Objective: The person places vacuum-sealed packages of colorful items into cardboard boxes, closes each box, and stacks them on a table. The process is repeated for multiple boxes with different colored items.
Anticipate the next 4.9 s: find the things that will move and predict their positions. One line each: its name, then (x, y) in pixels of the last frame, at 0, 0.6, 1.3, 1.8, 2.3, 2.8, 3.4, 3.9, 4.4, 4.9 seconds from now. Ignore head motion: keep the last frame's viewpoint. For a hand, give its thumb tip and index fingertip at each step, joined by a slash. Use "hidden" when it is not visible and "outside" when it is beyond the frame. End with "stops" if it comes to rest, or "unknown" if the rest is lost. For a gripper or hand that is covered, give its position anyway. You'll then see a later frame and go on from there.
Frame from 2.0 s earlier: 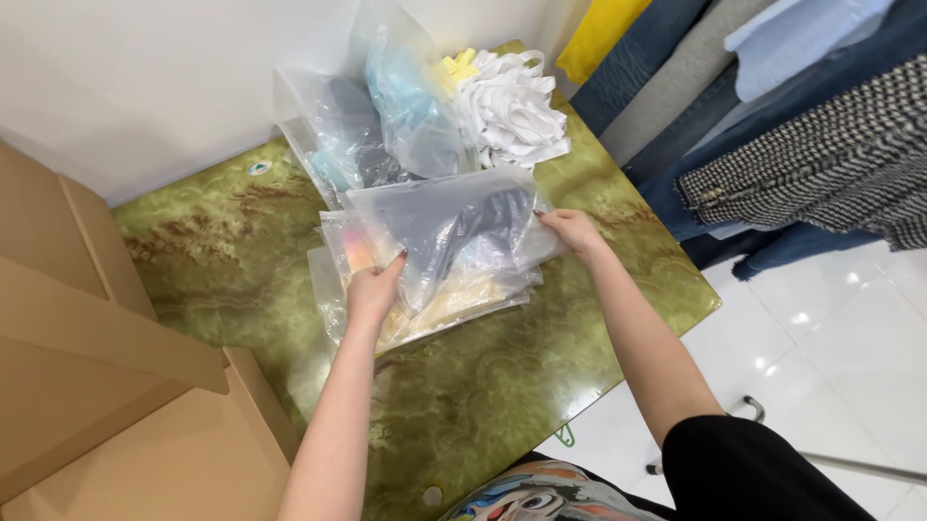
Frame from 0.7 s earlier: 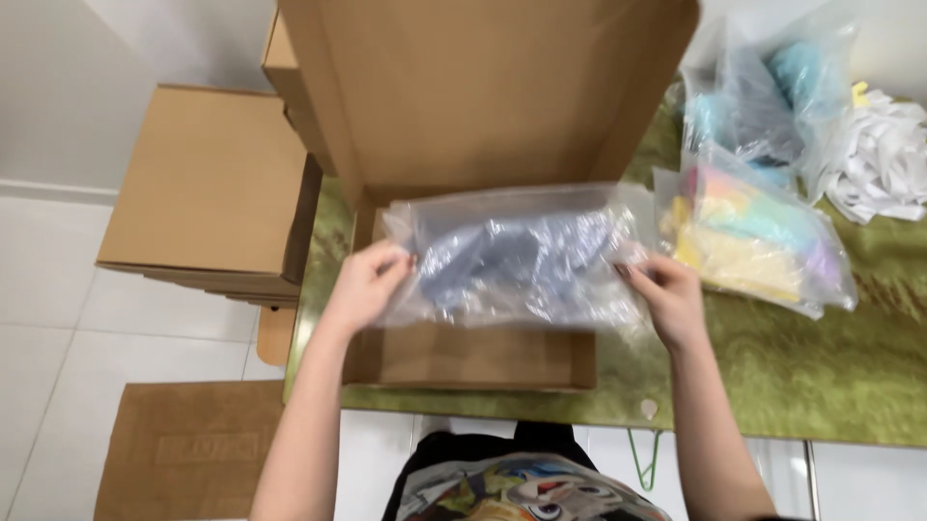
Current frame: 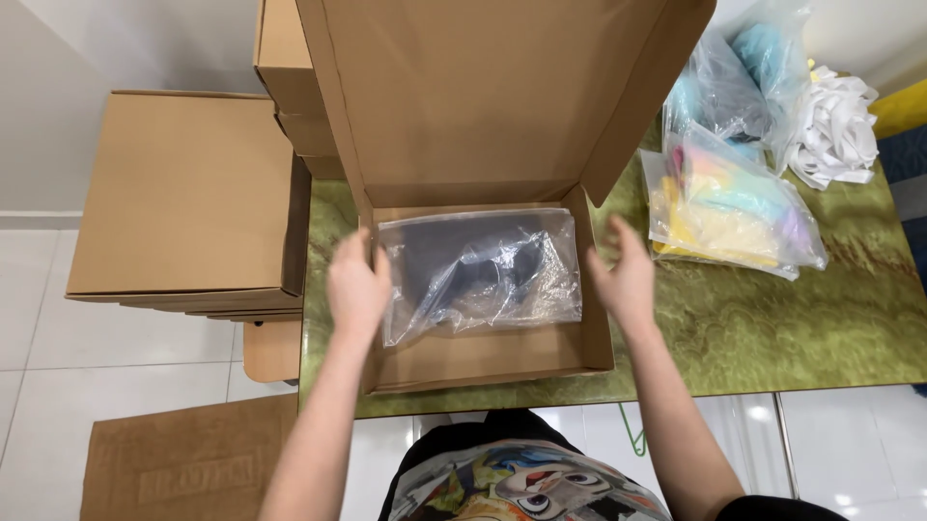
brown cardboard mailer box: (485, 224) (478, 219) (491, 270) (496, 316) (489, 318) (483, 300) (484, 302) (524, 270) (515, 253) (516, 254)
left hand: (379, 255)/(365, 231) (335, 99)/(333, 128) (353, 266)/(348, 256) (369, 405)/(344, 363) (351, 444)/(364, 382) (362, 372)/(335, 341) (401, 367)/(347, 322) (294, 306)/(319, 246) (307, 235)/(308, 291) (314, 236)/(310, 284)
right hand: (590, 252)/(611, 218) (631, 97)/(629, 111) (625, 222)/(627, 204) (653, 346)/(672, 306) (637, 392)/(635, 338) (623, 345)/(632, 315) (599, 339)/(621, 302) (787, 260)/(707, 238) (724, 203)/(752, 264) (721, 207)/(747, 262)

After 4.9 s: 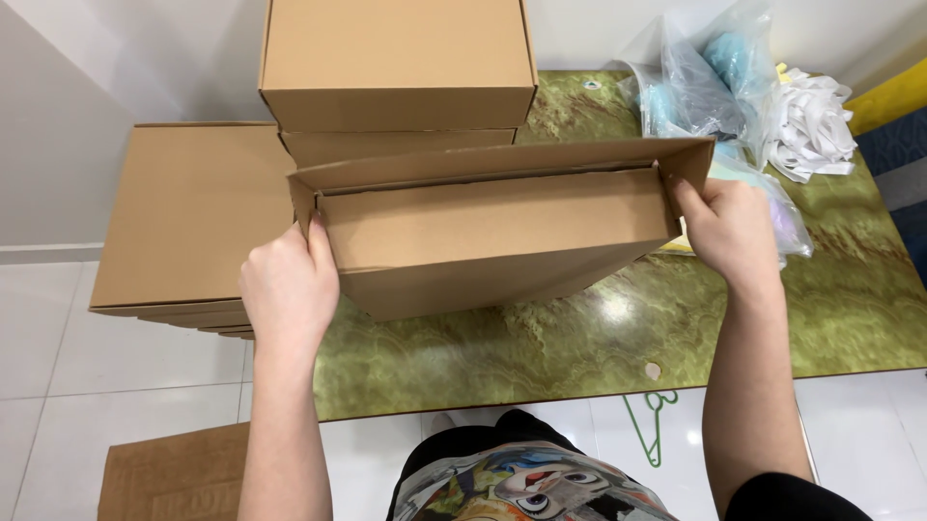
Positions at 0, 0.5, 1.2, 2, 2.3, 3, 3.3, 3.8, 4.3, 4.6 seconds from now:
brown cardboard mailer box: (495, 234) (496, 234) (502, 275) (488, 292) (491, 288) (509, 314) (558, 314) (541, 114) (422, 43) outside
left hand: (312, 222)/(310, 268) (308, 233)/(341, 194) (340, 306)/(298, 242) (369, 365)/(367, 332) (427, 330)/(383, 287) (408, 348)/(384, 319) (428, 348)/(402, 299) (323, 139)/(321, 94) (300, 109)/(217, 72) (336, 90)/(272, 39)
right hand: (679, 181)/(708, 230) (713, 178)/(652, 169) (671, 271)/(694, 207) (609, 355)/(623, 313) (556, 310)/(598, 272) (618, 332)/(613, 313) (703, 355)/(700, 322) (721, 170)/(724, 127) (590, 77)/(618, 42) (494, 60)/(541, 3)

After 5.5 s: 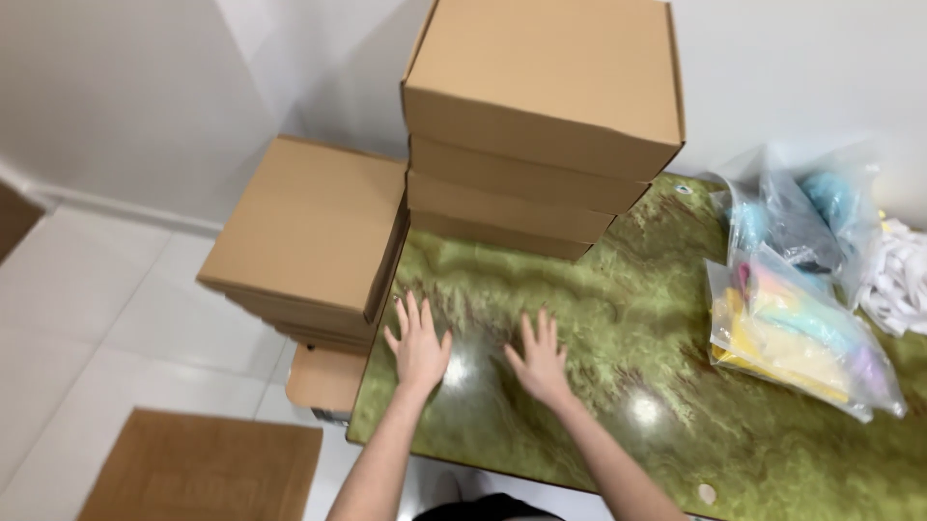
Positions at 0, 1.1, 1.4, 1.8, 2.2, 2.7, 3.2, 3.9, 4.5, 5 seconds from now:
brown cardboard mailer box: (307, 226) (307, 226) (302, 211) (278, 203) (251, 197) (189, 242) (333, 450) (594, 415) (595, 362) (608, 368)
left hand: (448, 332)/(425, 300) (209, 268)/(170, 265) (210, 244)/(201, 257) (199, 218)/(207, 238) (162, 218)/(176, 231) (73, 294)/(100, 295) (181, 500)/(211, 458) (466, 426)/(444, 397) (490, 393)/(468, 390) (507, 408)/(480, 407)
right hand: (503, 348)/(522, 315) (339, 283)/(373, 263) (340, 262)/(382, 262) (304, 243)/(341, 256) (296, 243)/(332, 243) (262, 296)/(312, 277) outside/(471, 506) outside/(564, 513) (680, 450)/(691, 468) (707, 463)/(707, 469)

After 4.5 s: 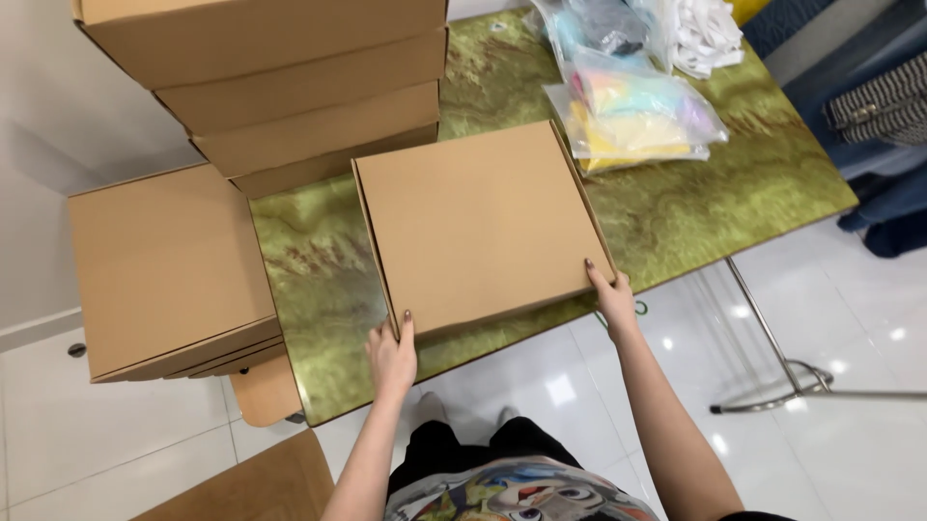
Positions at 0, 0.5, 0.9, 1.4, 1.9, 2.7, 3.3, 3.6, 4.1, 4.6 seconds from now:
brown cardboard mailer box: (481, 229) (495, 227) (501, 245) (513, 237) (474, 202) (438, 184) (426, 195) stops
clear bag with rainbow garment: (640, 104) (640, 104) (640, 104) (640, 104) (640, 104) (640, 104) (640, 104) (640, 104) (622, 120) (632, 115)
left hand: (407, 310)/(392, 318) (424, 314)/(407, 327) (448, 323)/(420, 358) (449, 320)/(430, 366) (372, 222)/(321, 210) (285, 129)/(195, 105) (475, 152)/(477, 123) (603, 137)/(607, 129) (621, 111)/(592, 124) (617, 105)/(606, 111)
right hand: (582, 259)/(598, 267) (603, 257)/(608, 261) (620, 258)/(620, 274) (679, 230)/(664, 224) (587, 132)/(598, 102) (523, 76)/(567, 13) (614, 148)/(618, 129) (713, 131)/(722, 122) (709, 111)/(709, 118) (712, 100)/(714, 108)

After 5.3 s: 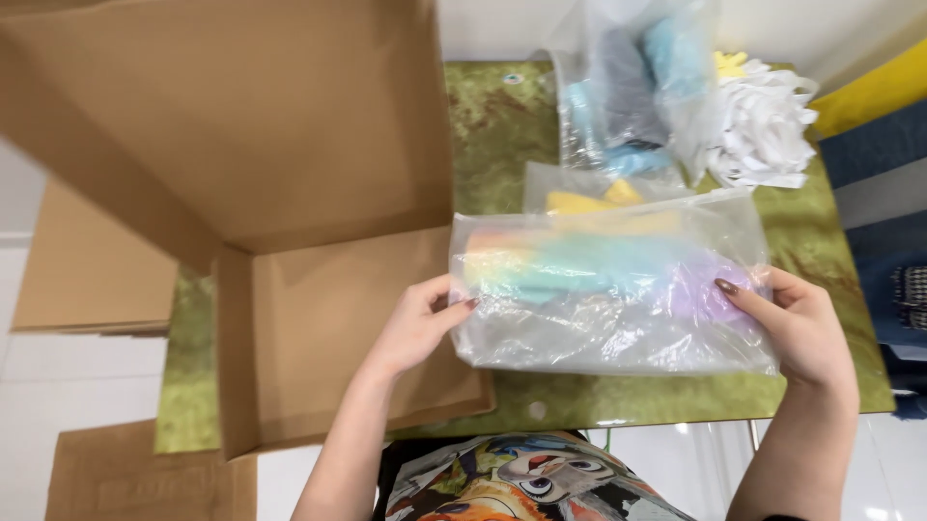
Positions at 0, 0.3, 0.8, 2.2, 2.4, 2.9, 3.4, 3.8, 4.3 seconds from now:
brown cardboard mailer box: (333, 268) (333, 268) (333, 268) (311, 348) (284, 378) (323, 411) (327, 388) (326, 378) (305, 411)
clear bag with rainbow garment: (611, 284) (427, 348) (336, 325) (243, 416) hidden hidden hidden hidden hidden
left hand: (473, 305)/(468, 313) (293, 380)/(308, 375) (271, 357)/(269, 351) (130, 389)/(93, 363) (87, 484)/outside outside/(173, 516) outside/(189, 480) (255, 459)/(207, 429) (86, 481)/(101, 420)
right hand: (725, 290)/(728, 291) (563, 353)/(562, 346) (421, 331)/(438, 301) (466, 298)/(480, 284) (480, 368)/(494, 331) (521, 468)/(497, 415) (482, 466)/(510, 396) (438, 410)/(473, 363) (531, 370)/(525, 324)

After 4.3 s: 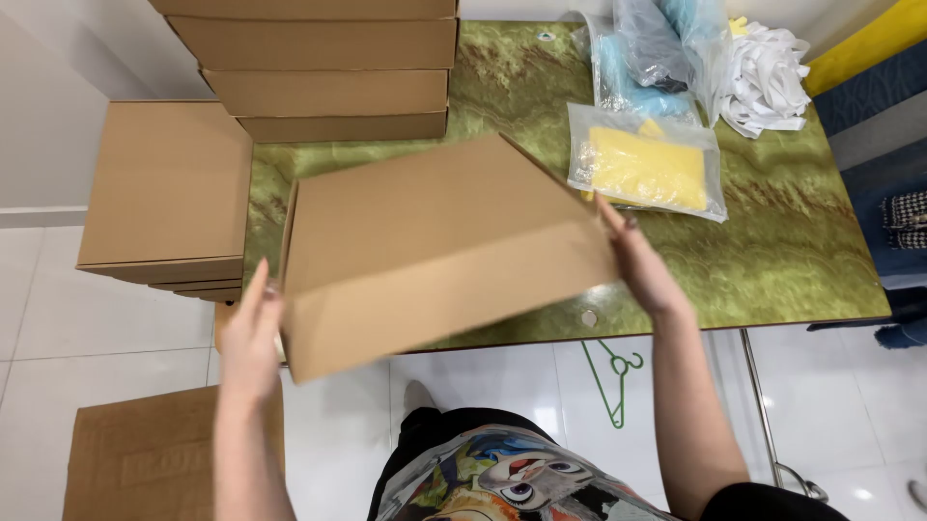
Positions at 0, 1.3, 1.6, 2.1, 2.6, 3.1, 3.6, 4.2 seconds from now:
brown cardboard mailer box: (442, 249) (428, 177) (427, 174) (425, 178) (407, 166) (406, 164) (421, 180) (423, 245)
left hand: (274, 291)/(265, 261) (221, 174)/(216, 220) (213, 167)/(206, 220) (234, 181)/(200, 155) (256, 169)/(247, 132) (338, 128)/(327, 99) (292, 171)/(257, 128) (301, 303)/(261, 266)
right hand: (620, 222)/(605, 198) (617, 98)/(619, 136) (613, 83)/(642, 136) (609, 113)/(602, 132) (597, 89)/(580, 58) (420, 109)/(422, 75) (525, 135)/(556, 97) (542, 282)/(595, 207)

